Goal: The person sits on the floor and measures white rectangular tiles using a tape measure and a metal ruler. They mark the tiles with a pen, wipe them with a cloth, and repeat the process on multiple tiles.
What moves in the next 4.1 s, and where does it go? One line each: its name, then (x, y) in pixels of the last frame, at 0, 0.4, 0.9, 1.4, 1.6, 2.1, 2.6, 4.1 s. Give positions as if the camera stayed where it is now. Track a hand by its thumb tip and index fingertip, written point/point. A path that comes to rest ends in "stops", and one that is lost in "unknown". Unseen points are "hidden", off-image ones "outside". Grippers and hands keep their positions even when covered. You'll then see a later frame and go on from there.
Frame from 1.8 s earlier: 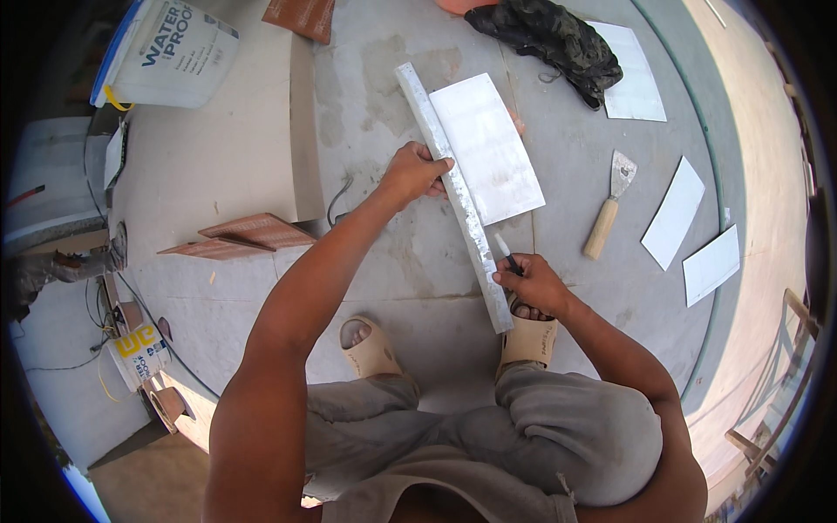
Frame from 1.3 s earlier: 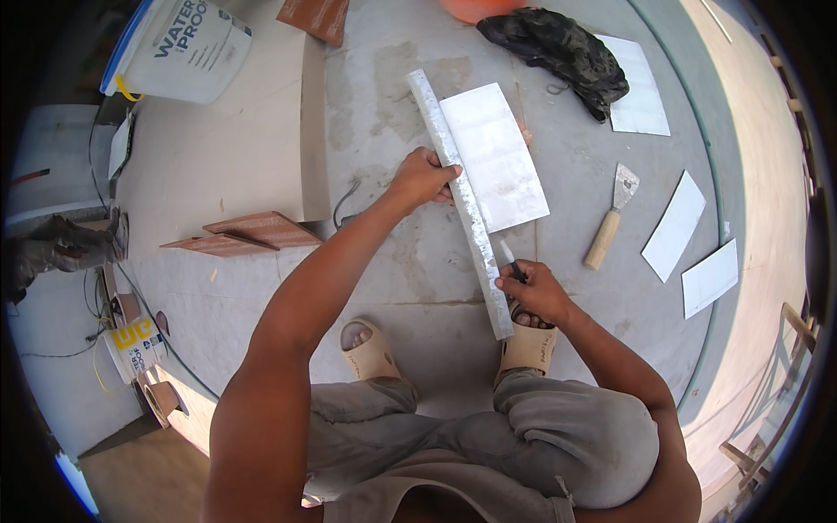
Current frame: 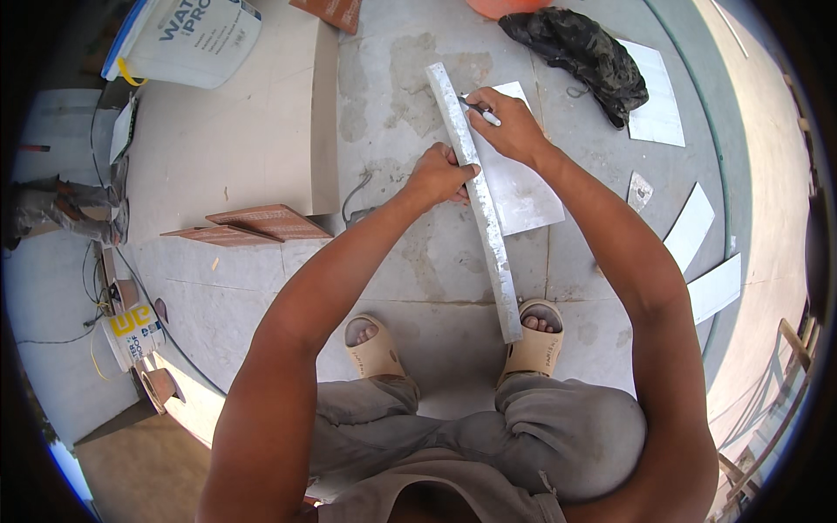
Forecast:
long metal ruler: (480, 196) (482, 198) (481, 201) (484, 203) (483, 203) (587, 156) (589, 173) (589, 173)
black and white pen: (480, 111) (490, 139) (521, 244) (519, 269) (514, 266) (619, 244) (559, 224) (672, 186)
white rectangular tile: (515, 180) (515, 180) (515, 180) (515, 180) (515, 180) (515, 180) (575, 176) (729, 172)
left hand: (481, 169)/(460, 165) (481, 169)/(460, 166) (478, 167)/(458, 165) (475, 167)/(455, 164) (476, 164)/(456, 163) (374, 223)/(359, 203) (375, 275)/(367, 256) (362, 282)/(349, 266)
right hand: (470, 114)/(472, 102) (480, 143)/(481, 132) (515, 247)/(516, 238) (509, 276)/(515, 275) (499, 276)/(506, 273) (602, 251)/(609, 251) (541, 204)/(542, 212) (694, 175)/(690, 173)

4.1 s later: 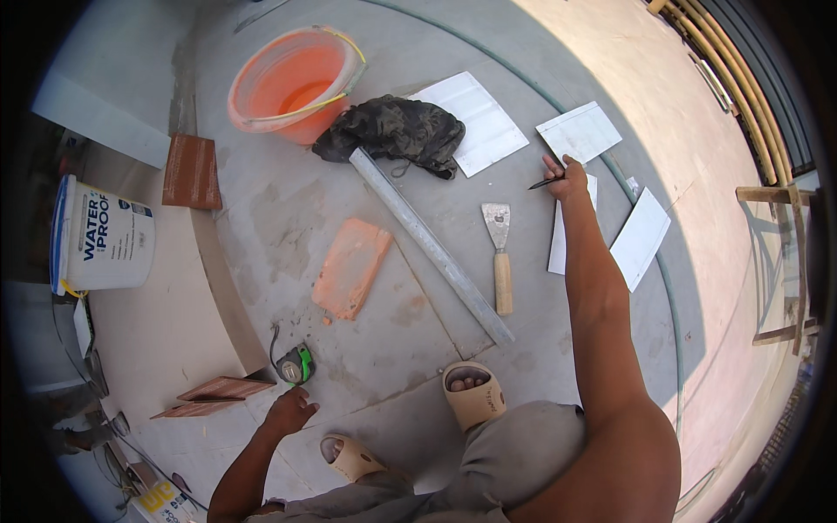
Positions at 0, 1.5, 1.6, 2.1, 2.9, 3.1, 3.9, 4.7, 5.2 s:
black and white pen: (548, 180) (500, 138) (501, 140) (514, 142) (592, 199) (462, 271) (431, 144) (357, 338) (324, 228)
white rectangular tile: (476, 123) (473, 127) (476, 128) (477, 129) (479, 156) (366, 250) (318, 295) (348, 269) (353, 294)
dark camouflage cloth: (392, 132) (392, 132) (392, 132) (392, 132) (392, 132) (392, 132) (385, 132) (407, 283) (399, 257)
left hand: (316, 408)/(303, 398) (353, 385)/(342, 369) (403, 330)/(400, 309) (459, 215)/(444, 188) (346, 273)/(355, 272) (316, 252)/(358, 261) (291, 284)/(319, 296) (316, 294)/(332, 294) (318, 291)/(328, 293)
right hand: (562, 156)/(558, 156) (472, 161)/(520, 141) (475, 168)/(510, 152) (510, 157)/(521, 160) (567, 174)/(555, 179) (421, 286)/(420, 285) (425, 162)/(436, 137) (360, 342)/(356, 323) (330, 231)/(334, 222)

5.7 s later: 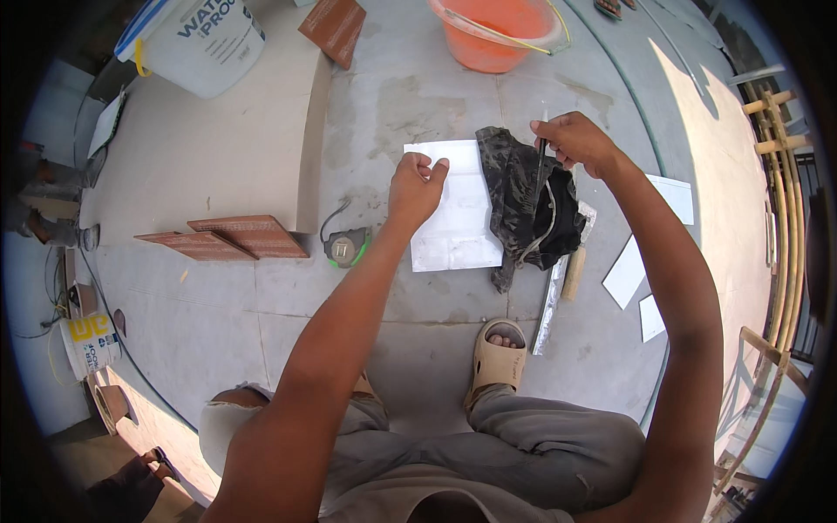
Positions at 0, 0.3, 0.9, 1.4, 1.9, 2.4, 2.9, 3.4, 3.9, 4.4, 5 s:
black and white pen: (543, 141) (428, 159) (402, 193) stops
white rectangular tile: (458, 209) (458, 209) (461, 206) (436, 206) (465, 207) (443, 222) (448, 207) (447, 209) (460, 208) (449, 218) (458, 208)
dark camouflage cloth: (530, 203) (530, 205) (572, 176) (484, 219) (524, 335) (501, 247) (499, 214) (497, 217) (524, 225) (519, 226) (540, 168)
left hand: (446, 165)/(424, 161) (439, 166)/(441, 165) (415, 204)/(404, 214) (419, 200)/(412, 215) (426, 198)/(413, 219) (421, 199)/(411, 218) stops
right hand: (532, 125)/(543, 146) (499, 124)/(517, 133) (587, 148)/(577, 128) (458, 165)/(463, 132) (492, 324)/(475, 314) (464, 223)/(449, 191) (467, 164)/(462, 139) (460, 177)/(454, 162) (503, 187)/(496, 157) (475, 217)/(454, 195) (567, 119)/(578, 85)

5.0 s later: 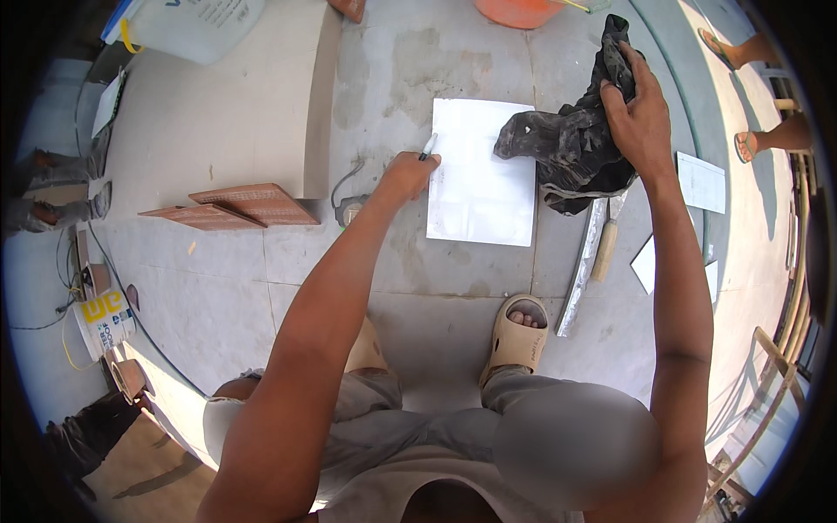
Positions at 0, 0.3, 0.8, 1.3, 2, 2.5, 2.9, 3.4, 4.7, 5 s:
black and white pen: (425, 153) (423, 152) (429, 151) (430, 155) (430, 149) (429, 149) (424, 151) (495, 158) (537, 251) (547, 252)
dark camouflage cloth: (578, 137) (522, 155) (523, 135) (526, 123) (576, 135) (530, 210) (621, 182) (651, 204) stops
green tape measure: (349, 212) (349, 212) (349, 212) (349, 212) (349, 212) (349, 212) (349, 212) (349, 212) (381, 277) (366, 253)
left hand: (439, 157)/(426, 180) (436, 157)/(424, 179) (443, 161)/(431, 180) (441, 156)/(428, 176) (442, 155)/(429, 177) (440, 156)/(427, 177) (439, 156)/(431, 175) (527, 147)/(493, 137) (427, 268)/(400, 254) (409, 241)/(382, 231)
right hand: (610, 85)/(620, 48) (496, 156)/(508, 117) (490, 118)/(486, 109) (491, 96)/(488, 89) (557, 108)/(555, 98) (488, 272)/(483, 265) (589, 174)/(594, 153) (489, 170)/(491, 181) (519, 258)/(522, 261) (529, 244)/(535, 250)

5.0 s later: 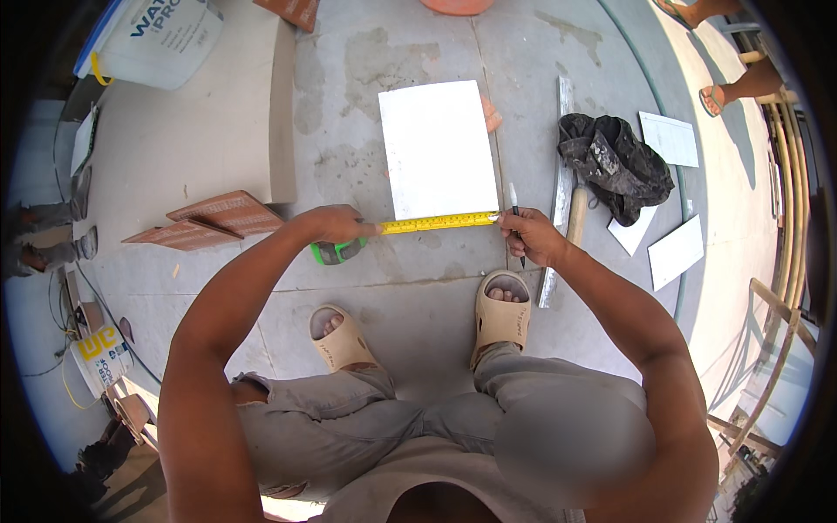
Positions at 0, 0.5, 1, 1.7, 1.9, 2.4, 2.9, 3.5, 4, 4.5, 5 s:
black and white pen: (518, 225) (530, 168) (478, 191) (469, 200) (468, 200) (477, 188) (559, 97) (535, 75) (454, 75) stops
green tape measure: (337, 248) (339, 249) (339, 249) (339, 250) (339, 250) (338, 250) (326, 156) (325, 130) stops
right hand: (498, 219)/(506, 225) (527, 153)/(518, 172) (452, 201)/(453, 205) (445, 213)/(447, 213) (443, 213)/(446, 214) (450, 195)/(452, 198) (532, 89)/(527, 93) (507, 67)/(501, 72) (431, 79)/(431, 82) stops

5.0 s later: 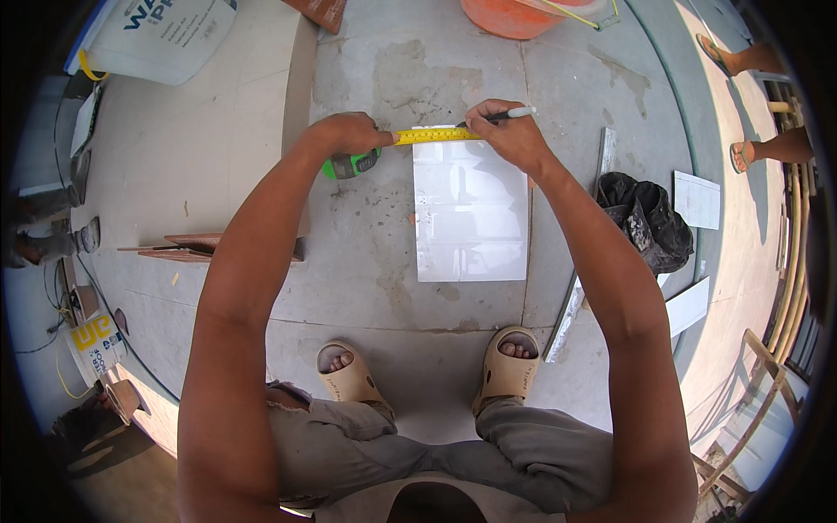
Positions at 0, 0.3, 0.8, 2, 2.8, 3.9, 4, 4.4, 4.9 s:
long metal ruler: (577, 290) (577, 290) (577, 290) (451, 258) (446, 244) stops
black and white pen: (497, 118) (569, 133) (579, 271) (479, 291) stops
green tape measure: (351, 162) (349, 172) (343, 211) (339, 202) stops
left hand: (399, 140)/(364, 138) (398, 148)/(364, 147) (370, 190)/(344, 176) (452, 205)/(448, 207) (440, 233)/(430, 162) (442, 245)/(434, 161) (442, 245)/(435, 160) unknown
right hand: (472, 120)/(471, 120) (551, 113)/(538, 126) (568, 280)/(596, 274) (461, 306)/(463, 307) (450, 312)/(456, 313) stops

